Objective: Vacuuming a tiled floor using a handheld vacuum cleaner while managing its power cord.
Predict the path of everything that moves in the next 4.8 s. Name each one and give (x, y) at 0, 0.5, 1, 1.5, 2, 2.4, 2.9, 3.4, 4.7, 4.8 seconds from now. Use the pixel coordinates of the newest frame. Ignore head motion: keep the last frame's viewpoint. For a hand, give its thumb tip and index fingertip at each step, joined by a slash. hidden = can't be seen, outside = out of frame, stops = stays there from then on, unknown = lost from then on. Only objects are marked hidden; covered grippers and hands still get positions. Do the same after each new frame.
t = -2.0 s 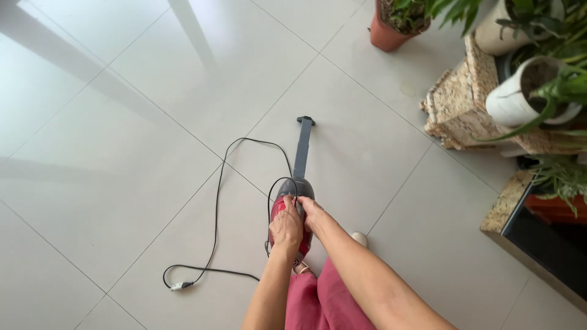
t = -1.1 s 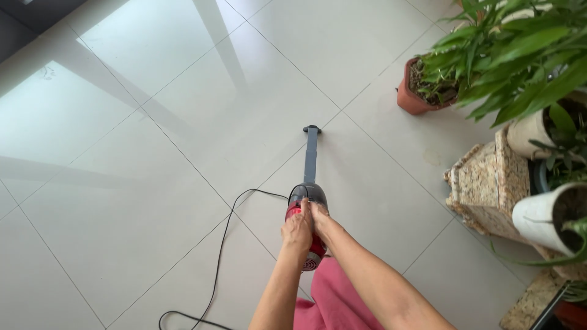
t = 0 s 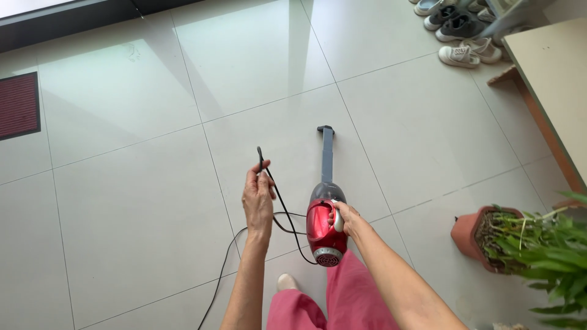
red handheld vacuum cleaner: (327, 202) (316, 170) (312, 171) (302, 147) (308, 133) (313, 106) (294, 148) (244, 180) (272, 139) (272, 143)
black power cord: (260, 154) (220, 113) (194, 109) (186, 95) (215, 106) (209, 119) (190, 131) (133, 160) (153, 133) (166, 125)
left hand: (262, 171)/(270, 164) (213, 133)/(212, 130) (180, 127)/(175, 115) (190, 120)/(183, 106) (216, 138)/(210, 132) (221, 153)/(230, 150) (199, 157)/(210, 152) (144, 185)/(157, 177) (170, 166)/(175, 151) (181, 157)/(186, 143)
right hand: (333, 205)/(330, 209) (320, 172)/(317, 176) (318, 172)/(316, 178) (312, 149)/(307, 154) (313, 134)/(310, 139) (317, 108)/(318, 115) (299, 153)/(296, 159) (252, 184)/(251, 189) (276, 141)/(275, 147) (273, 146)/(272, 152)

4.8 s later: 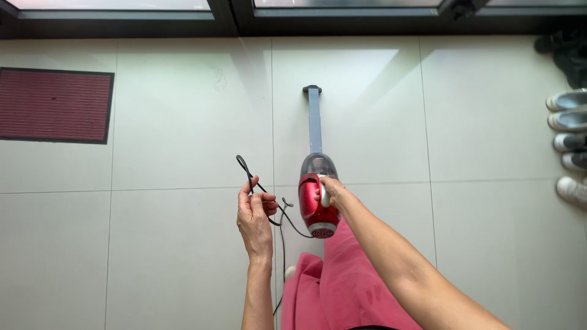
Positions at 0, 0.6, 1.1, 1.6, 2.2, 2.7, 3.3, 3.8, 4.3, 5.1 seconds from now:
red handheld vacuum cleaner: (318, 174) (323, 185) (369, 150) (371, 154) (335, 184) (327, 189) (364, 166) (390, 140) (375, 155) (397, 127)
black power cord: (242, 161) (315, 142) (356, 131) (366, 138) (333, 168) (324, 164) (362, 151) (375, 119) (361, 135) (391, 112)
left hand: (253, 195)/(257, 179) (320, 172)/(322, 169) (372, 168)/(355, 154) (373, 174)/(355, 161) (333, 206)/(318, 195) (319, 211)/(310, 199) (362, 180)/(348, 174) (375, 144)/(369, 145) (364, 162)/(359, 162) (404, 144)/(387, 138)
right hand: (319, 177)/(316, 183) (323, 193)/(315, 195) (363, 157)/(355, 158) (367, 161)/(359, 162) (326, 195)/(319, 198) (318, 198)/(311, 201) (355, 174)/(348, 176) (381, 146)/(378, 147) (370, 162)/(363, 163) (396, 138)/(388, 140)

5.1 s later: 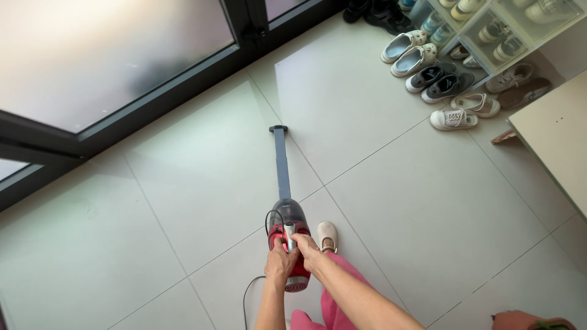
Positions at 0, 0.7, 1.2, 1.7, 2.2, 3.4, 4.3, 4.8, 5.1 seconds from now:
red handheld vacuum cleaner: (287, 221) (272, 131) (290, 188) (301, 245) (320, 228) (341, 152) (292, 266) (309, 272) (359, 278)
black power cord: (271, 211) (254, 124) (273, 182) (281, 234) (265, 211) (285, 152) (250, 246) (284, 267) (339, 275)
left hand: (299, 246)/(281, 241) (273, 151)/(262, 150) (292, 208)/(282, 205) (301, 264)/(288, 262) (268, 224)/(265, 226) (281, 193)/(286, 187) (249, 263)/(253, 252) (276, 295)/(283, 275) (318, 315)/(327, 294)
right hand: (291, 234)/(286, 237) (274, 139)/(269, 143) (295, 198)/(291, 204) (305, 248)/(302, 253) (324, 228)/(320, 236) (349, 157)/(342, 164) (292, 272)/(284, 276) (311, 277)/(302, 280) (358, 283)/(351, 284)

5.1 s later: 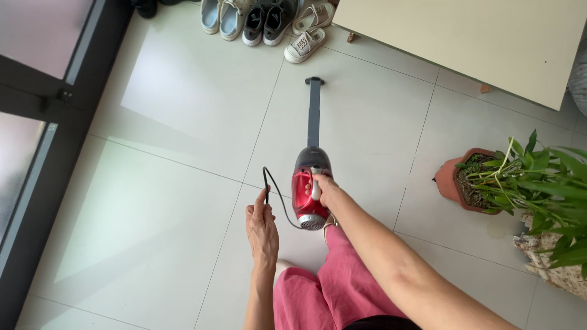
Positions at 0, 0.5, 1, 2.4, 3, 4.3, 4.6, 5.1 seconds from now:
red handheld vacuum cleaner: (312, 170) (357, 140) (297, 194) (366, 158) (382, 159) (338, 201) (339, 189) (338, 190)
black power cord: (265, 170) (298, 153) (243, 212) (337, 131) (338, 135) (304, 175) (288, 186) (282, 206)
left hand: (266, 207)/(265, 190) (293, 203)/(292, 188) (250, 241)/(247, 226) (334, 158)/(335, 147) (332, 168)/(333, 160) (305, 193)/(304, 187) (290, 218)/(287, 208) (289, 238)/(283, 224)
right hand: (313, 174)/(309, 178) (355, 145)/(352, 151) (295, 199)/(293, 205) (367, 164)/(362, 166) (383, 164)/(378, 168) (335, 210)/(334, 215) (339, 193)/(337, 199) (343, 194)/(339, 201)

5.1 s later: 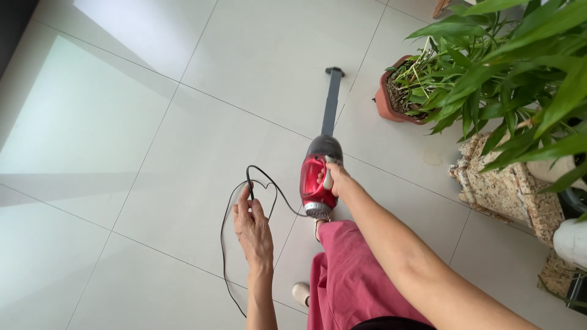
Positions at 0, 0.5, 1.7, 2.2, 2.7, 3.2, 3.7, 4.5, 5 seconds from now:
red handheld vacuum cleaner: (323, 158) (310, 192) (432, 161) (396, 179) (422, 177) (455, 170) (444, 173) (444, 187) (460, 173)
black power cord: (250, 167) (257, 190) (427, 137) (386, 160) (449, 149) (482, 132) (433, 142) (465, 147) (471, 143)
left hand: (254, 201)/(250, 186) (265, 216)/(258, 200) (418, 180)/(414, 162) (382, 192)/(374, 178) (448, 179)/(438, 165) (477, 162)/(469, 149) (432, 170)/(422, 159) (464, 171)/(455, 160) (469, 174)/(459, 161)
right hand: (327, 162)/(322, 169) (311, 193)/(308, 196) (440, 164)/(431, 167) (401, 182)/(393, 184) (431, 183)/(424, 183) (475, 174)/(455, 178) (460, 174)/(445, 184) (461, 191)/(445, 197) (474, 175)/(460, 187)

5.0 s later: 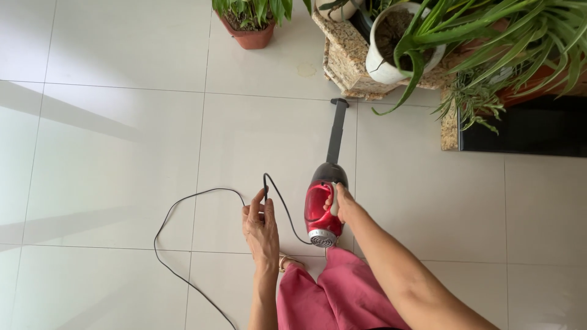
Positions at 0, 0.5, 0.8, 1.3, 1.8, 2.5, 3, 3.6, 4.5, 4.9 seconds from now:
red handheld vacuum cleaner: (327, 183) (300, 203) (284, 218) (251, 260) (235, 280) (224, 240) (243, 215) (217, 181) (291, 175) (265, 172)
black power cord: (266, 175) (196, 225) (151, 285) outside outside outside outside outside (154, 292) outside
left hand: (269, 201)/(264, 191) (206, 241)/(198, 233) (162, 297)/(156, 287) outside outside outside outside outside (145, 299)/(161, 311) outside
right hand: (340, 182)/(329, 196) (311, 196)/(304, 212) (295, 208)/(290, 224) (267, 244)/(265, 263) (236, 278)/(242, 281) (235, 244)/(234, 239) (255, 212)/(255, 210) (238, 185)/(240, 176) (319, 186)/(318, 175) (286, 184)/(286, 173)

